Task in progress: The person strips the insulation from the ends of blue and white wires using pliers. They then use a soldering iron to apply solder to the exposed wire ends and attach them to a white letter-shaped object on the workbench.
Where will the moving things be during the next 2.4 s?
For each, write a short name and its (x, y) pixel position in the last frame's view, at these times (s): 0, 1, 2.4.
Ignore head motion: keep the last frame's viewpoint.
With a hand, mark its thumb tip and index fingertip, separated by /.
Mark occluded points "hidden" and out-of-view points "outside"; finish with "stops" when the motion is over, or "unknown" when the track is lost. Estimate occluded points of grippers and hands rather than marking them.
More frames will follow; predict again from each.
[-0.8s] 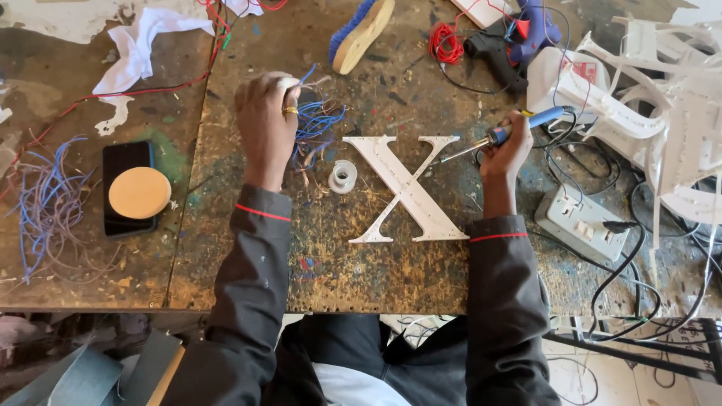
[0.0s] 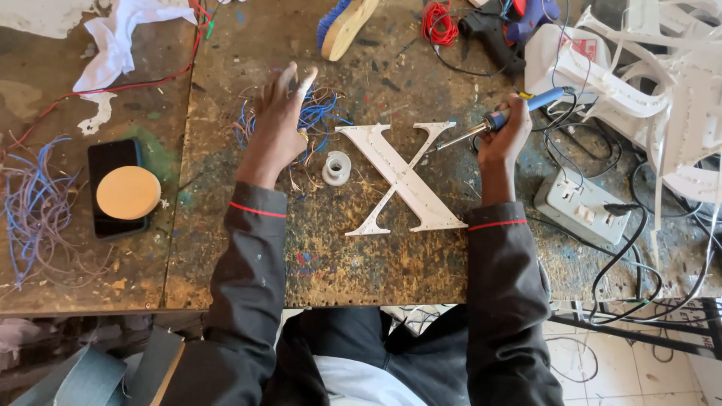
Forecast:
blue-handled soldering iron: (496, 120) (497, 117) (441, 86)
short thin wire piece: hidden (344, 131) (392, 109)
left hand: (302, 133)/(313, 72) (344, 139)/(344, 133) (375, 119)/(381, 110)
right hand: (509, 97)/(502, 110) (511, 95)/(502, 108) (415, 119)/(437, 110)

